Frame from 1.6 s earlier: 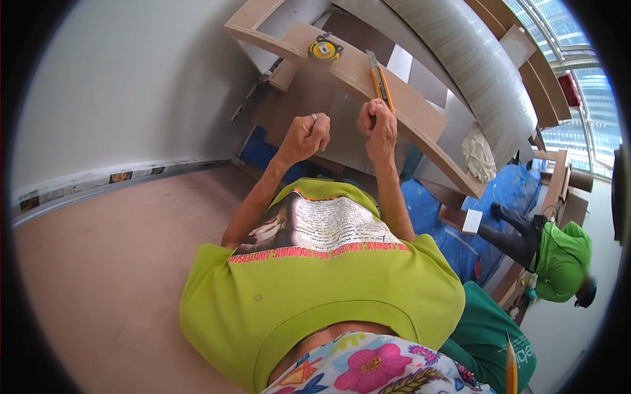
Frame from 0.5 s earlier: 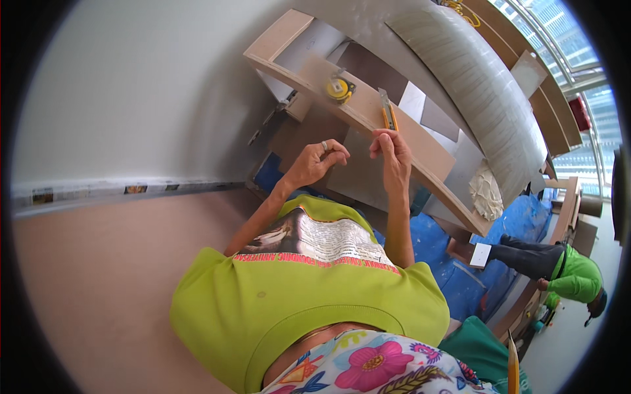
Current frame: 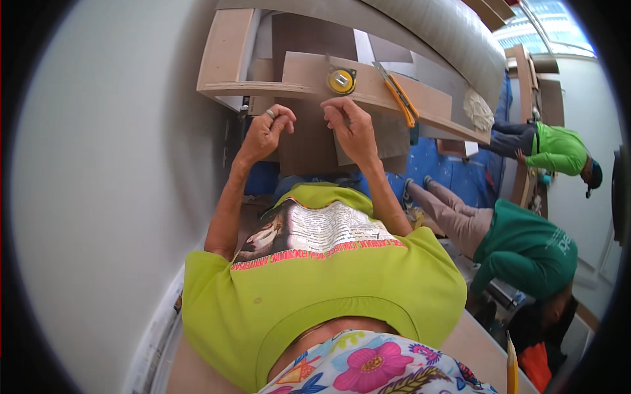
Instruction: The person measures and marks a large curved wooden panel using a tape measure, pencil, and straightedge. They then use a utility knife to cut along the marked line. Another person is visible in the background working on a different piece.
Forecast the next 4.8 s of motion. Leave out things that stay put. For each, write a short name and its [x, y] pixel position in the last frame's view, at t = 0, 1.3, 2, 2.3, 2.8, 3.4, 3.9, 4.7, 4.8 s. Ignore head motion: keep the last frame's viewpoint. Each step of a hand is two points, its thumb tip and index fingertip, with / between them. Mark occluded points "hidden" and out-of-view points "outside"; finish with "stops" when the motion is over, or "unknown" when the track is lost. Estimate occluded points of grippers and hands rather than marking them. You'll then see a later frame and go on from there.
smaller wood-grain laminate sheet: [449, 34] [449, 34] [452, 35] [458, 37] [438, 24] [467, 75] [451, 143] [421, 221] [414, 208]
left hand: [287, 116]/[292, 120] [264, 9]/[261, 12] [261, 15]/[253, 16] [264, 13]/[259, 12] [267, 13]/[263, 12] [296, 5]/[295, 2] [434, 142]/[438, 154] [359, 131]/[362, 130] [351, 117]/[356, 123]
right hand: [331, 108]/[326, 105] [454, 65]/[450, 64] [458, 67]/[456, 67] [473, 66]/[466, 62] [503, 50]/[492, 38] [590, 157]/[587, 136] unknown

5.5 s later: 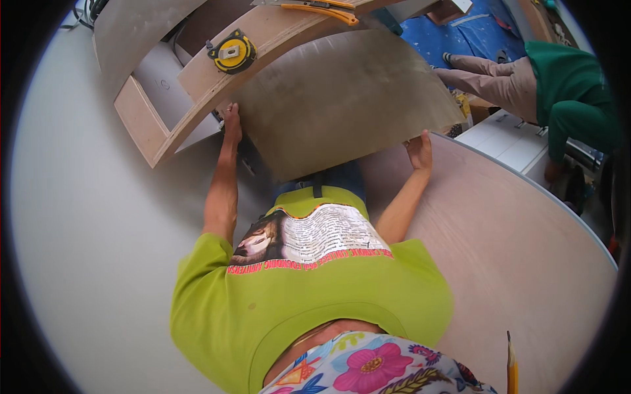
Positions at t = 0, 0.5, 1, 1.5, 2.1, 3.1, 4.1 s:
smaller wood-grain laminate sheet: [340, 98] [348, 94] [320, 80] [323, 84] [312, 86] [328, 80] [328, 80]
large grey-brown laminate sheet: [138, 25] [138, 25] [138, 25] [138, 25] [138, 25] outside outside
left hand: [232, 103]/[240, 100] [222, 109]/[231, 99] [210, 95]/[217, 90] [227, 91]/[229, 88] [254, 126]/[251, 119] [169, 43]/[170, 39] [171, 73]/[172, 70]
right hand: [425, 132]/[416, 118] [447, 129]/[435, 112] [394, 80]/[388, 82] [398, 85]/[396, 79] [411, 52]/[406, 63] [409, 77]/[411, 74] [294, 31]/[296, 10]

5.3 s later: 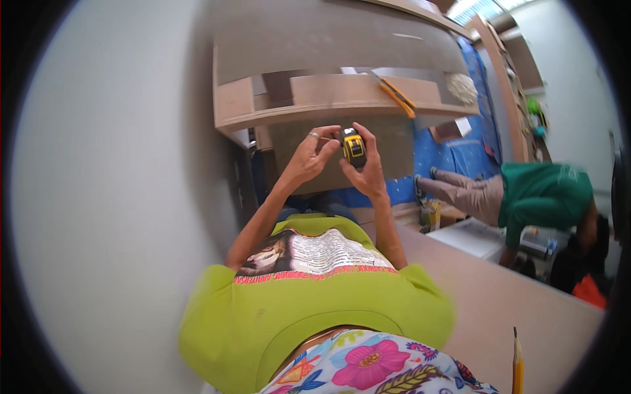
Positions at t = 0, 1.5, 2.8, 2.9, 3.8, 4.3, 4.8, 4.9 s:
large grey-brown laminate sheet: [345, 39] [345, 39] [329, 32] stops
yellow and black tape measure: [354, 147] [389, 57] [380, 49] [381, 43] [305, 70] [302, 81] stops
left hand: [335, 145]/[336, 131] [215, 69]/[213, 72] [214, 71]/[207, 73] [215, 71]/[207, 72] [222, 72]/[215, 72] [222, 72]/[215, 72] [250, 78]/[246, 74] [260, 81]/[258, 79]
right hand: [342, 161]/[354, 125] [393, 65]/[379, 45] [382, 60]/[370, 42] [380, 53]/[372, 36] [296, 68]/[307, 77] [296, 85]/[299, 80] stops

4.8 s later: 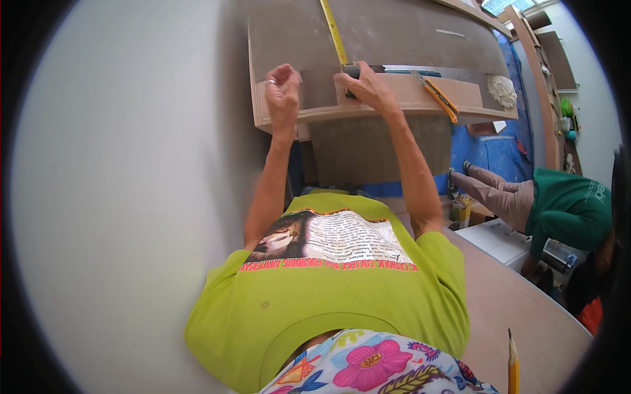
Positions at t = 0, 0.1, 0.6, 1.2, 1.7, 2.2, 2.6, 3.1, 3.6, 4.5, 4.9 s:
large grey-brown laminate sheet: [375, 34] [375, 34] [378, 27] [403, 18] [407, 23] [406, 21] [402, 20] [388, 24] [395, 42] [412, 53] [409, 46]
yellow and black tape measure: [351, 79] [352, 78] [369, 76] [460, 105] [498, 100] [471, 74] [475, 69] [479, 75] [492, 98] [445, 103] [452, 100]
left hand: [294, 74]/[289, 69] [305, 77]/[302, 73] [304, 56]/[305, 60] [305, 33]/[310, 29] [298, 35]/[304, 31] [291, 34]/[295, 30] [287, 43]/[292, 38] [288, 56]/[295, 53] [296, 73]/[303, 71] [301, 74]/[309, 68] [307, 80]/[313, 75]
right hand: [345, 80]/[346, 74] [345, 80]/[346, 74] [363, 73]/[361, 64] [458, 108]/[458, 90] [499, 96]/[501, 88] [483, 61]/[474, 63] [481, 56]/[478, 59] [488, 64]/[483, 67] [496, 82]/[491, 84] [439, 93]/[447, 92] [444, 90]/[452, 88]

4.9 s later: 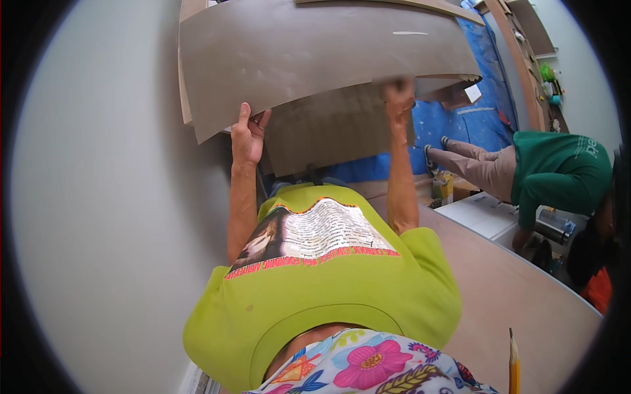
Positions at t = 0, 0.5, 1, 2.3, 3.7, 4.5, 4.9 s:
large grey-brown laminate sheet: [330, 47] [307, 53] [329, 66] [271, 72] stops
yellow and black tape measure: [398, 86] [410, 123] [373, 144] [467, 73] [343, 91] [340, 96] [343, 97]
orange utility knife: hidden [394, 103] [376, 117] [407, 48] stops
left hand: [244, 104]/[250, 96] [245, 117]/[251, 109] [241, 113]/[251, 107] [190, 175]/[192, 168] [186, 141]/[184, 138] [291, 97]/[309, 90] [296, 92]/[302, 88]
right hand: [388, 77]/[397, 73] [404, 112]/[411, 105] [387, 128]/[376, 129] [451, 63]/[465, 50] [337, 97]/[329, 79] [334, 103]/[324, 83] [334, 106]/[320, 77]

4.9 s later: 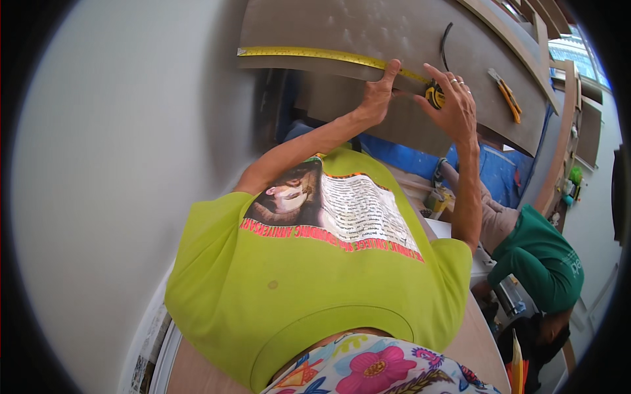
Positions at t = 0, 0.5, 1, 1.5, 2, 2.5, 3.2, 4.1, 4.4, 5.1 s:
yellow and black tape measure: [436, 96] [433, 99] [436, 99] [436, 98] [435, 97] [435, 93] [445, 104] stops
yellow pencil: [517, 364] [517, 364] [517, 364] [517, 364] [517, 364] [553, 240] [394, 73] stops
left hand: [396, 62]/[398, 60] [396, 64]/[395, 62] [396, 64]/[395, 63] [393, 61]/[397, 62] [392, 62]/[392, 61] [391, 61]/[390, 58] [394, 80]/[401, 78] stops
right hand: [423, 97]/[429, 66] [420, 105]/[429, 67] [424, 110]/[440, 76] [424, 110]/[440, 75] [571, 335]/[595, 296] [572, 309]/[564, 248] [390, 72]/[391, 68] stops

